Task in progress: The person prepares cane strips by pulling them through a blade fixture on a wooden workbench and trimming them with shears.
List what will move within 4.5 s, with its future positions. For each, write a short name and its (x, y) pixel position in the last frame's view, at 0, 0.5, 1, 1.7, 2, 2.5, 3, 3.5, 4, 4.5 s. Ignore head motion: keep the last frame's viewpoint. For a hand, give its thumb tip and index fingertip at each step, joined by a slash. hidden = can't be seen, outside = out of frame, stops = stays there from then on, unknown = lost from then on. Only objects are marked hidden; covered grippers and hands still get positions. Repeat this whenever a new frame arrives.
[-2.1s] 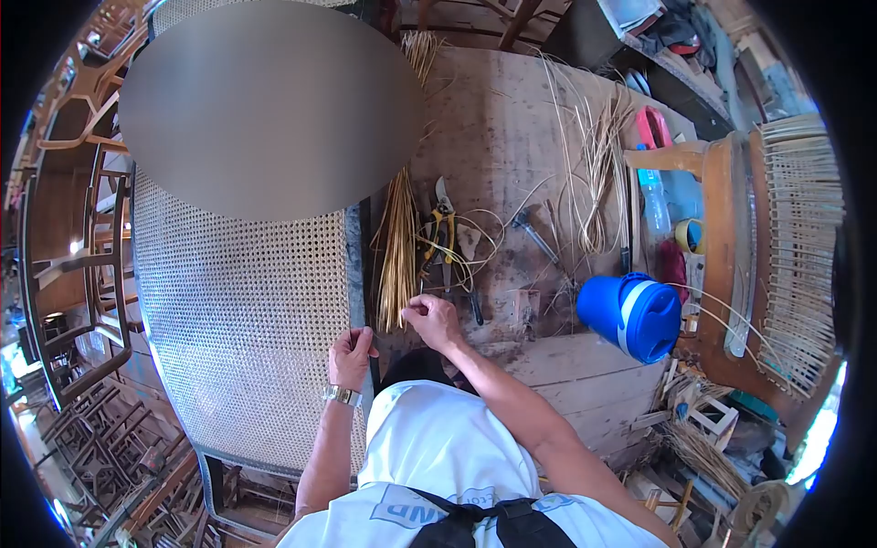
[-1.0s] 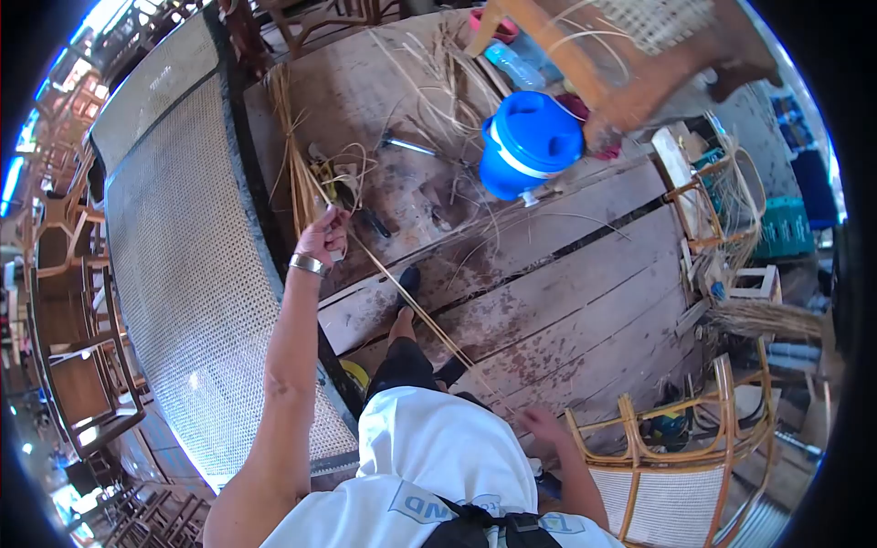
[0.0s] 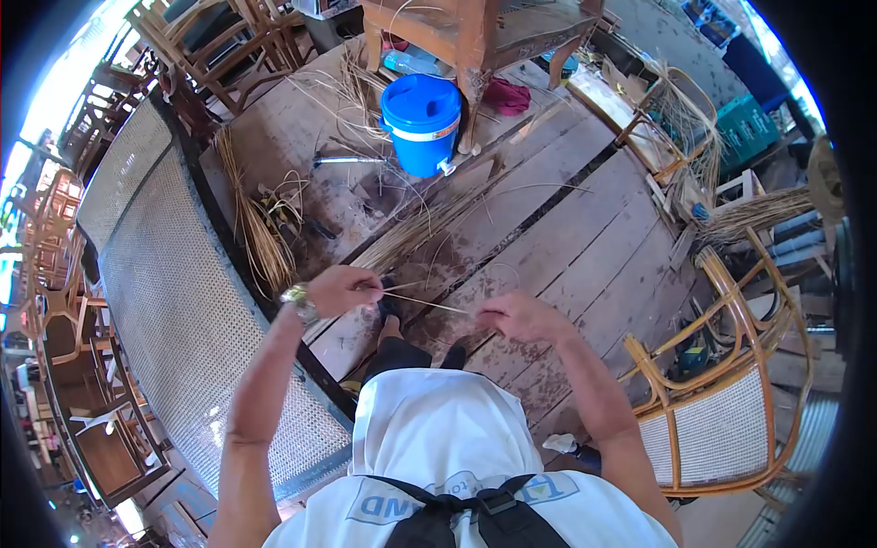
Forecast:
long thin cane strip: (422, 301) (409, 288) (404, 308) (171, 248) (296, 129) (310, 159) (351, 193) (336, 173) (330, 171) (336, 176)
small knife: (381, 284) (303, 268) (297, 301) (311, 225) (316, 202) (323, 174) (328, 177) (332, 181) stops
left hand: (378, 297)/(378, 295) (328, 288)/(321, 289) (311, 308)/(317, 310) (123, 215)/(120, 218) (172, 80)/(177, 90) (336, 176)/(339, 183) (349, 186)/(351, 187) (343, 180)/(345, 183) stops
right hand: (482, 316)/(483, 321) (509, 299)/(507, 302) (525, 298)/(526, 302) (631, 374)/(635, 371) (388, 213)/(395, 223) (340, 190)/(341, 198) (364, 209)/(367, 213) (368, 206)/(370, 206) (365, 213)/(367, 210) (370, 217)/(373, 216)

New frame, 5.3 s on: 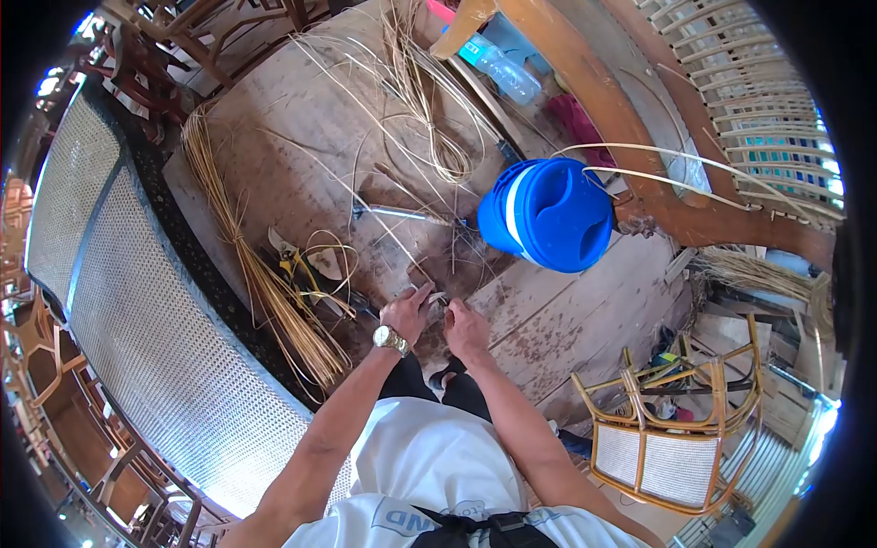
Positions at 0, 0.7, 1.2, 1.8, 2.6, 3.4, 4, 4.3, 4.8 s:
long thin cane strip: (384, 227) (384, 232) (383, 232) (383, 229) (388, 236) (404, 255) (439, 293) (408, 261) (439, 290)
left hand: (429, 302)/(429, 288) (422, 314)/(407, 302) (423, 282)/(431, 273) (434, 285)/(429, 279) (419, 294)/(413, 295) stops
right hand: (451, 312)/(454, 309) (450, 312)/(455, 312) (450, 314)/(450, 311) (450, 311)/(452, 309) (445, 305)/(450, 314) (451, 333)/(461, 334) (484, 370)/(494, 357) (452, 312)/(453, 311) (491, 358)/(499, 342)

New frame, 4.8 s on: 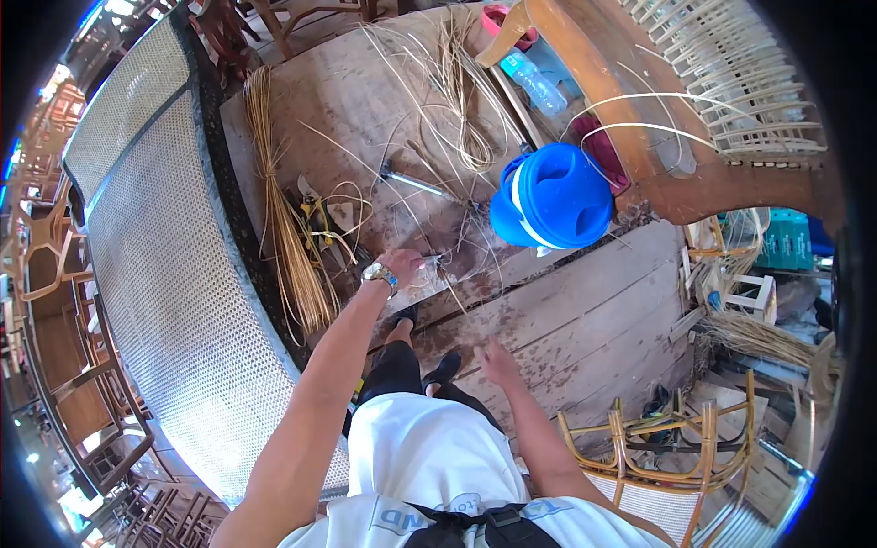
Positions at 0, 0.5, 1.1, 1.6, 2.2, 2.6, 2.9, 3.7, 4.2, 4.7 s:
long thin cane strip: (441, 271) (433, 253) (409, 215) (431, 250) (447, 286) (429, 246) (447, 284) (449, 286) (459, 302) (445, 278)
right hand: (478, 349)/(490, 337) (468, 326)/(469, 340) (451, 286)/(456, 294) (472, 346)/(486, 331) (495, 375)/(501, 377) (452, 296)/(456, 296) (463, 318)/(468, 326) (458, 302)/(458, 315) (487, 364)/(491, 370) (447, 286)/(451, 297)

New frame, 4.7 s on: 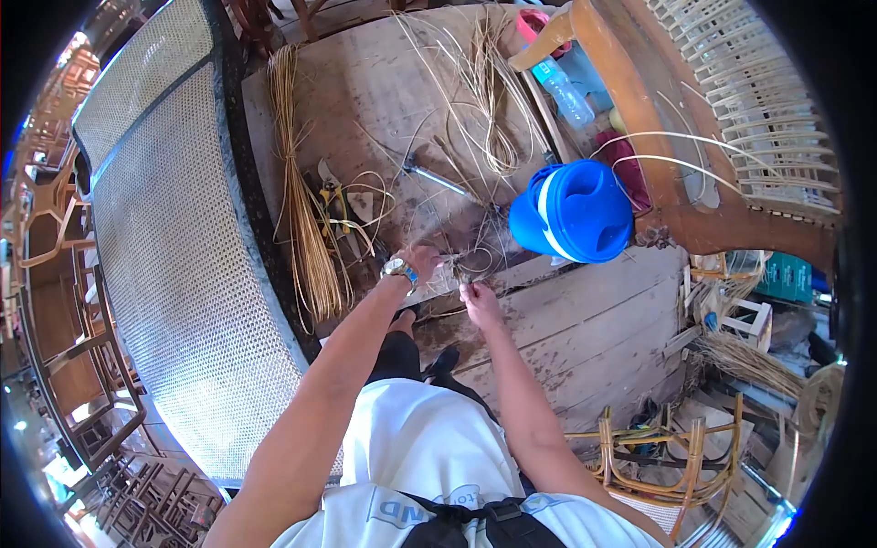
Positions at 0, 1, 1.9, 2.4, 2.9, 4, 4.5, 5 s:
long thin cane strip: (459, 277) (459, 284) (462, 290) (481, 286) (498, 282) hidden (504, 420) (502, 369)
small knife: (447, 258) (447, 259) (447, 258) (404, 274) (462, 266) hidden hidden hidden
left hand: (439, 259)/(434, 258) (440, 261)/(436, 260) (439, 260)/(436, 260) (418, 283)/(403, 265) (444, 258)/(463, 254) (455, 357)/(463, 344) (462, 431)/(454, 427) (311, 382)/(292, 355)
right hand: (460, 285)/(463, 296) (466, 303)/(467, 316) (470, 308)/(468, 321) (530, 511)/(530, 513) (525, 411)/(522, 411) (659, 388)/(659, 387) (534, 418)/(531, 415) (626, 389)/(627, 388)

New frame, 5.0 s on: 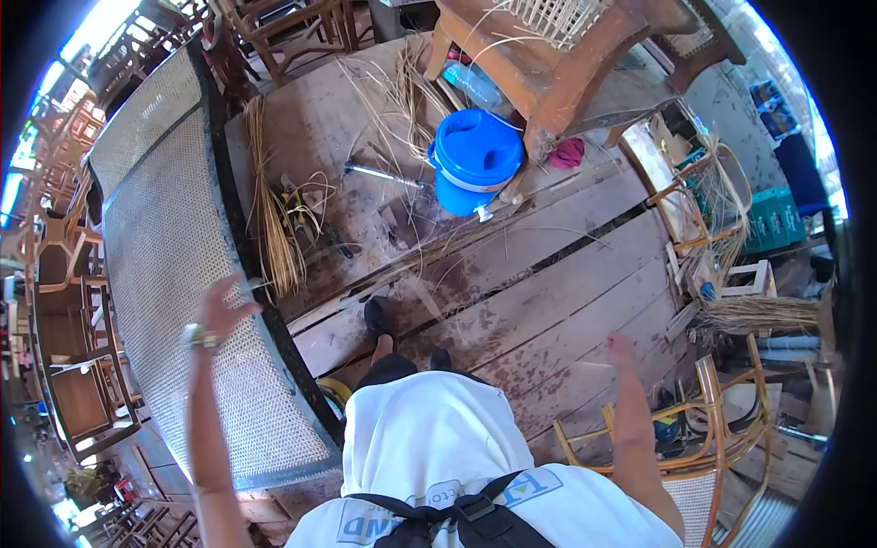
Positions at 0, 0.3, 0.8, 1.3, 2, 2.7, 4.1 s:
long thin cane strip: (432, 304) (462, 346) (460, 356) (432, 318) (380, 344) (437, 342) (141, 288)
left hand: (249, 301)/(238, 282) (456, 350)/(452, 334) (457, 361)/(449, 350) (343, 302)/(344, 302) (86, 311)/(90, 314) (454, 383)/(445, 378) (195, 366)/(199, 376)
right hand: (604, 343)/(606, 342) (485, 355)/(485, 353) (471, 362)/(469, 365) (493, 334)/(489, 336) (564, 341)/(567, 342) (482, 382)/(480, 341) (251, 291)/(251, 283)

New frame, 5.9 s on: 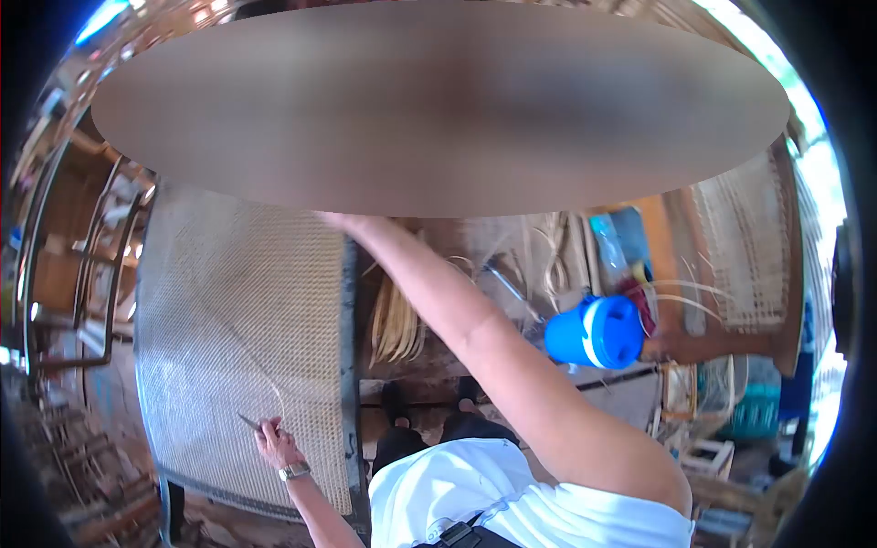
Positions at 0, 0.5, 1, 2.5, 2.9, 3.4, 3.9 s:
long thin cane strip: (240, 338) (249, 402) (260, 404) (446, 359) (488, 338) (310, 352) (234, 349)
small knife: (254, 426) (276, 449) (278, 425) (296, 444) (318, 405) (246, 423) hidden
left hand: (260, 419)/(269, 422) (283, 445)/(288, 444) (288, 425)/(293, 419) (305, 442)/(315, 448) (328, 412)/(328, 419) (256, 421)/(268, 427) (312, 453)/(312, 459)
right hand: (319, 181)/(320, 184) (290, 444)/(291, 441) (300, 423)/(303, 421) (595, 212)/(589, 220) (658, 207)/(649, 208) (395, 101)/(389, 119) (499, 324)/(503, 324)

